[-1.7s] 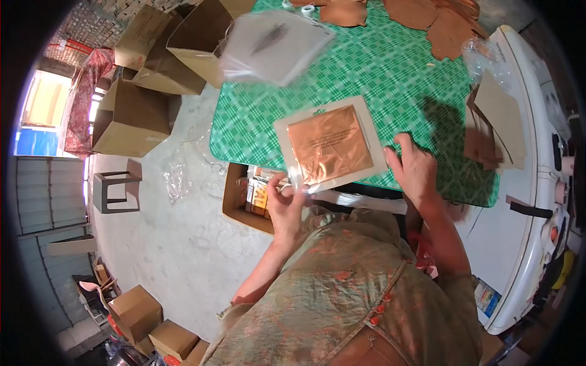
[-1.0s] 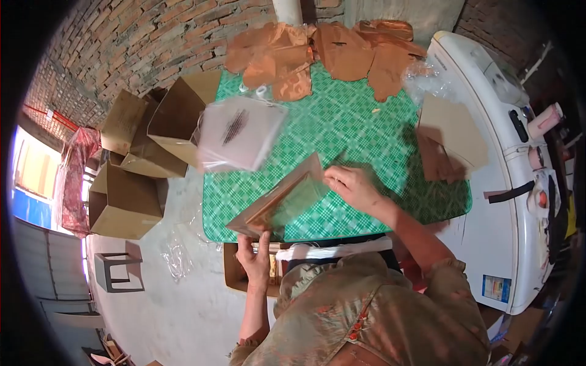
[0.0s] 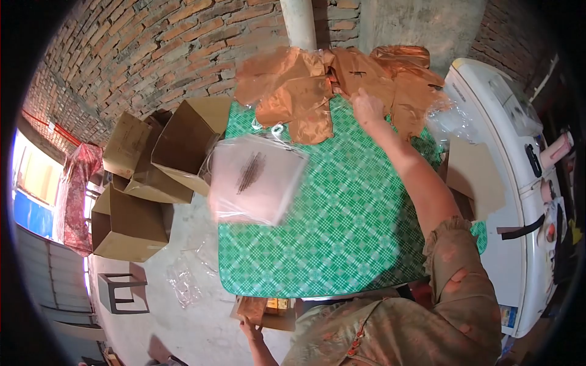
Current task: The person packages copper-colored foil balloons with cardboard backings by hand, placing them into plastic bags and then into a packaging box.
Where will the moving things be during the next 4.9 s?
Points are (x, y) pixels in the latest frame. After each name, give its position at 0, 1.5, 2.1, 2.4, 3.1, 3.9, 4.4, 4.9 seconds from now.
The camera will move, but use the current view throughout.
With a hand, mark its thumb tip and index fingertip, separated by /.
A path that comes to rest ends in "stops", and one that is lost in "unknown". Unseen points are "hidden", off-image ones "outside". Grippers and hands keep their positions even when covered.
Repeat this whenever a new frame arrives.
copper foil letter A balloon: (361, 78) (369, 65) (362, 23) (309, 12) (336, 183) (344, 222) (343, 215) (349, 218)
left hand: (244, 314)/(246, 316) (346, 66)/(345, 66) outside outside (311, 227)/(319, 216) (325, 278)/(312, 246) (343, 246)/(333, 215) (374, 253)/(371, 220)
right hand: (355, 101)/(356, 102) (357, 100)/(357, 97) (351, 94)/(343, 88) (348, 92)/(341, 88) (380, 120)/(372, 112) (347, 116)/(337, 106) (413, 176)/(419, 175) (465, 283)/(474, 281)

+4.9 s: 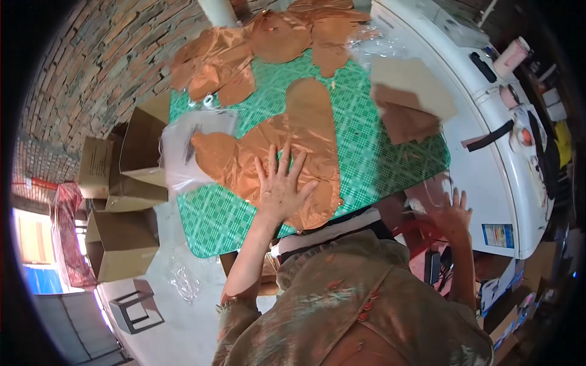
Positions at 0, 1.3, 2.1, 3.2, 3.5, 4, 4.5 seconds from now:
copper foil letter A balloon: (279, 154) (266, 153) stops
beige cardboard backing sheet: (414, 90) (405, 88) (398, 94) (400, 96) (401, 97) (414, 92) (412, 91)
left hand: (315, 183)/(303, 151) (394, 100)/(392, 94) (410, 101)/(395, 82) (402, 92)/(400, 94) (398, 93)/(396, 91) (417, 92)/(412, 79) (420, 99)/(409, 86)
right hand: (437, 201)/(447, 198) (447, 199)/(449, 200) (442, 90)/(446, 87) (446, 97)/(445, 95) (446, 99)/(445, 98) (466, 103)/(465, 97) (454, 89)/(452, 79)

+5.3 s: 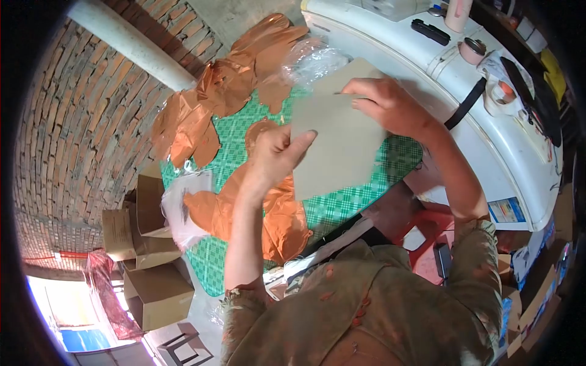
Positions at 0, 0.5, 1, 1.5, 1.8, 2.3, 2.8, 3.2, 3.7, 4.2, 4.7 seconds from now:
beige cardboard backing sheet: (337, 145) (286, 124) (268, 154) (267, 177) (284, 185) (296, 182) (304, 190) (313, 198) stops
beige cardboard backing sheet: (353, 78) (353, 78) (353, 78) (353, 78) (353, 78) (353, 78) (353, 78) (353, 78) (361, 102) stops
left hand: (310, 140)/(308, 140) (273, 155)/(279, 155) (267, 175)/(270, 162) (277, 184)/(269, 177) (273, 185)/(271, 181) (276, 185)/(277, 183) (296, 176)/(291, 155) (336, 138)/(324, 122) (350, 123)/(348, 140) (350, 123)/(348, 140) (349, 126)/(350, 144)
right hand: (355, 104)/(348, 92) (325, 135)/(333, 93) (297, 190)/(283, 159) (290, 211)/(278, 177) (306, 186)/(300, 169) (334, 185)/(337, 151) outside (369, 259)/(332, 262) (404, 113)/(411, 104) (405, 108)/(411, 101) (407, 109)/(411, 103)

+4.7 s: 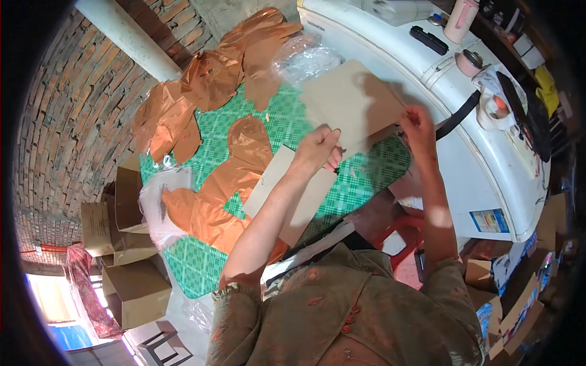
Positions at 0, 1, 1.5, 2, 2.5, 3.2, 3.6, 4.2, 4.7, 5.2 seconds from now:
beige cardboard backing sheet: (353, 105) (287, 100) (260, 138) (241, 152) (255, 151) (266, 163) (262, 163) (321, 168) (385, 176) (400, 173)
left hand: (338, 129)/(337, 148) (251, 128)/(257, 131) (223, 168)/(229, 162) (191, 177)/(202, 170) (239, 179)/(222, 168) (254, 185)/(238, 175) (223, 188)/(228, 187) (273, 201)/(279, 198) (342, 200)/(346, 195) (362, 193)/(364, 184)
right hand: (399, 116)/(403, 110) (368, 123)/(363, 106) (306, 124)/(308, 122) (297, 141)/(297, 138) (298, 140)/(287, 125) (299, 152)/(291, 142) (302, 150)/(297, 136) (374, 159)/(363, 143) (425, 179)/(417, 164) (437, 178)/(431, 164)

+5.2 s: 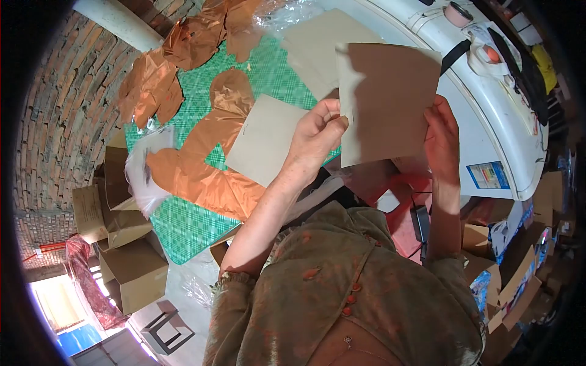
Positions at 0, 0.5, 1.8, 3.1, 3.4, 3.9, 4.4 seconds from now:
beige cardboard backing sheet: (387, 103) (386, 105) (399, 91) (293, 90) (276, 93) (268, 79) (276, 108)
left hand: (346, 121)/(348, 112) (344, 125)/(348, 118) (343, 110)/(335, 95) (298, 103)/(301, 111) (285, 107)/(291, 108) (258, 104)/(269, 116) (261, 132)/(260, 123)
right hand: (428, 110)/(421, 96) (425, 108)/(417, 93) (435, 104)/(432, 87) (312, 118)/(333, 71) (298, 139)/(290, 104) (275, 163)/(267, 126) (288, 85)/(305, 30)

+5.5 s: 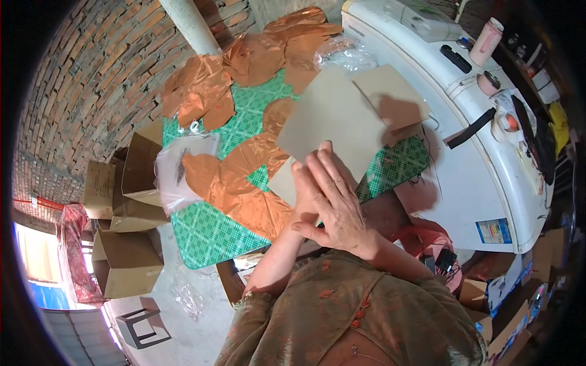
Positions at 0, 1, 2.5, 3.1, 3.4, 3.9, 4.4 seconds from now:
beige cardboard backing sheet: (286, 181) (286, 181) (323, 176) (372, 99) (393, 94) (388, 96) (374, 93)
beige cardboard backing sheet: (331, 124) (325, 130) (388, 94) hidden hidden hidden hidden
left hand: (331, 158)/(332, 158) (317, 141)/(321, 140) (295, 155)/(285, 150) (256, 137)/(253, 137) (240, 168)/(240, 166) (236, 211)/(230, 202) (254, 215)/(245, 199)
right hand: (295, 226)/(302, 171) (297, 232)/(300, 182) (362, 160)/(367, 154) (420, 86)/(417, 83) (431, 88)/(435, 83) (398, 74)/(411, 71) (357, 57)/(357, 48)

